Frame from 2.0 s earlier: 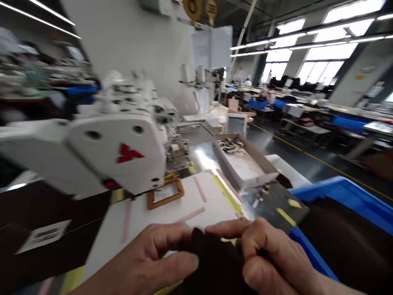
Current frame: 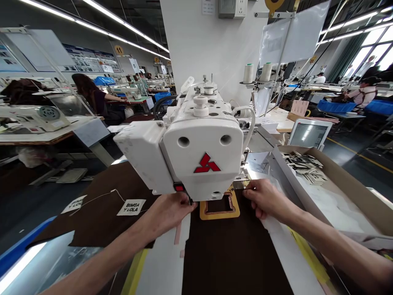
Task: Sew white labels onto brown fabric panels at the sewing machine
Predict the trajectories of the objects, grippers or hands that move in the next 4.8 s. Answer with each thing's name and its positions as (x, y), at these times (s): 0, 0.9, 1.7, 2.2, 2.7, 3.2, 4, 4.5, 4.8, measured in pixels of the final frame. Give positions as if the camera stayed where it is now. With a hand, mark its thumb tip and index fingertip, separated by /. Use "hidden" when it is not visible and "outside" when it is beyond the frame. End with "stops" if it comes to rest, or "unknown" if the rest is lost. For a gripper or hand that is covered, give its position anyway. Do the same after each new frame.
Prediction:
brown fabric panel: (230, 246) (227, 235) (240, 254) (247, 265) (261, 269) (260, 268) (248, 285) (234, 268) (232, 264)
brown fabric panel with sewn label: (123, 215) (123, 215) (123, 215) (123, 215) (123, 223) (122, 232) (120, 244) stops
left hand: (196, 204)/(182, 214) (183, 230)/(191, 212) (187, 223)/(195, 206) (186, 221)/(194, 214) (180, 229)/(187, 233) unknown
right hand: (245, 191)/(246, 197) (239, 230)/(230, 211) unknown

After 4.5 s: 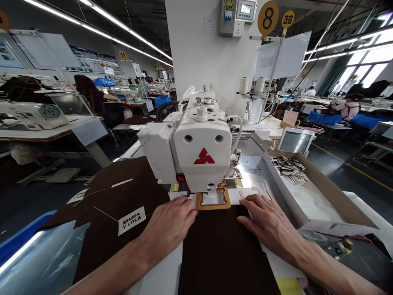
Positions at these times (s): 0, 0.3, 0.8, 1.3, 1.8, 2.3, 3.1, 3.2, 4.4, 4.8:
brown fabric panel: (224, 250) (223, 248) (227, 241) (231, 238) (222, 225) (227, 210) (213, 211) stops
brown fabric panel with sewn label: (126, 228) (126, 228) (126, 228) (126, 228) (129, 229) (133, 229) (133, 230) (132, 230) hidden (137, 223)
left hand: (194, 208)/(191, 219) (185, 212)/(185, 214) (197, 251)/(205, 230) (188, 221)/(189, 198) (189, 233)/(196, 216) (175, 221)/(180, 205) (163, 238)/(172, 219) (167, 233)/(175, 220) unknown
right hand: (244, 216)/(242, 210) (241, 208)/(240, 210) (240, 214)/(235, 201) (243, 229)/(235, 212) (237, 224)/(230, 207) (243, 220)/(238, 204) (228, 231)/(223, 215) (227, 232)/(221, 216) (250, 242)/(241, 225) (252, 245)/(242, 228)

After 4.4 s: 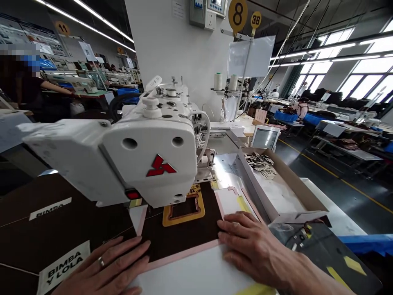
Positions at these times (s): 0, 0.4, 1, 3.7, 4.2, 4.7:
brown fabric panel: (182, 223) (185, 222) (186, 222) (192, 206) stops
brown fabric panel with sewn label: hidden (61, 273) (42, 286) hidden hidden (51, 269)
white BIMBA Y LOLA label: hidden hidden hidden (266, 180) (265, 181) (242, 195)
right hand: (226, 257)/(216, 238) (227, 258)/(217, 241) (227, 257)/(217, 242) (273, 182)/(272, 176) (261, 176)/(260, 172) (235, 181)/(229, 183)

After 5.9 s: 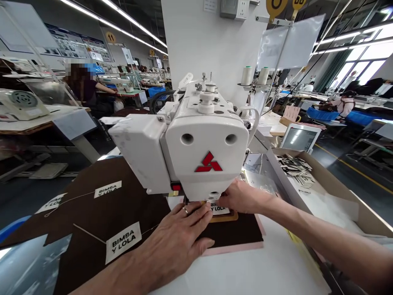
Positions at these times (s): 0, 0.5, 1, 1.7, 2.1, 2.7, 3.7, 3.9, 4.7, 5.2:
brown fabric panel: (221, 223) (215, 222) (214, 223) (214, 228) (215, 228) (214, 227) (212, 224) (213, 218) (211, 212) (200, 221)
white BIMBA Y LOLA label: (219, 208) (217, 207) (217, 206) (213, 208) (213, 209) (213, 209) (213, 208) (213, 204) (213, 201) (201, 208)
left hand: (210, 241)/(213, 214) (210, 237)/(214, 214) (207, 238)/(213, 215) (189, 248)/(201, 221) (189, 249)/(202, 219) (189, 247)/(202, 219) (188, 246)/(201, 219) (188, 240)/(200, 214) (189, 235)/(198, 211) (162, 254)/(179, 225)
right hand: (218, 203)/(219, 203) (232, 222)/(223, 213) (222, 217)/(215, 214) (219, 220)/(211, 218) (218, 225)/(207, 216) (217, 231)/(209, 218) (217, 231)/(208, 215) (216, 225)/(207, 209) (216, 216)/(210, 208) (226, 233)/(213, 215)

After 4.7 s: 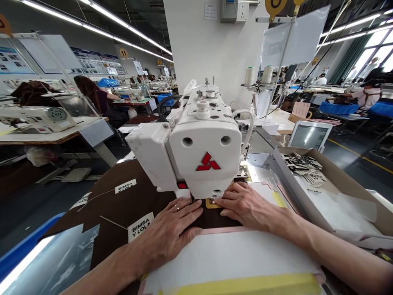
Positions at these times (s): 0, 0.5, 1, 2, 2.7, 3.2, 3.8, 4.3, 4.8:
brown fabric panel: (218, 211) (208, 218) (207, 222) (207, 223) (207, 223) (206, 221) (207, 222) (207, 208) (207, 209)
white BIMBA Y LOLA label: (217, 199) (207, 206) (205, 207) (205, 206) (206, 207) (205, 207) (207, 207) (207, 199) (207, 200)
left hand: (196, 231)/(204, 209) (173, 247)/(187, 221) (200, 228)/(207, 209) (200, 229)/(214, 210) (201, 228)/(215, 212) (201, 228)/(215, 212) (201, 229)/(216, 213) (203, 214)/(213, 199) (203, 217)/(213, 201)
right hand: (221, 213)/(216, 206) (230, 229)/(218, 212) (214, 244)/(206, 223) (212, 241)/(208, 216) (233, 235)/(226, 223) (231, 233)/(225, 222) (233, 233)/(228, 223) (235, 228)/(228, 213) (235, 227)/(229, 213)

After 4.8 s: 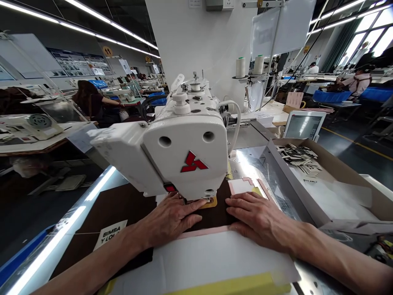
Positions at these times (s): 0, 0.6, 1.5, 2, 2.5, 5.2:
brown fabric panel: (203, 210) (213, 219) (143, 212) (138, 227) (131, 245) hidden
brown fabric panel with sewn label: (111, 235) (116, 240) (117, 265) (118, 274) (120, 285) hidden
white BIMBA Y LOLA label: (201, 201) (215, 205) hidden hidden hidden hidden
left hand: (198, 218)/(208, 201) (174, 231)/(182, 214) (109, 239)/(114, 233) unknown
right hand: (232, 226)/(225, 212) (242, 229)/(236, 223) (225, 287)/(220, 278) (292, 285)/(281, 280) unknown

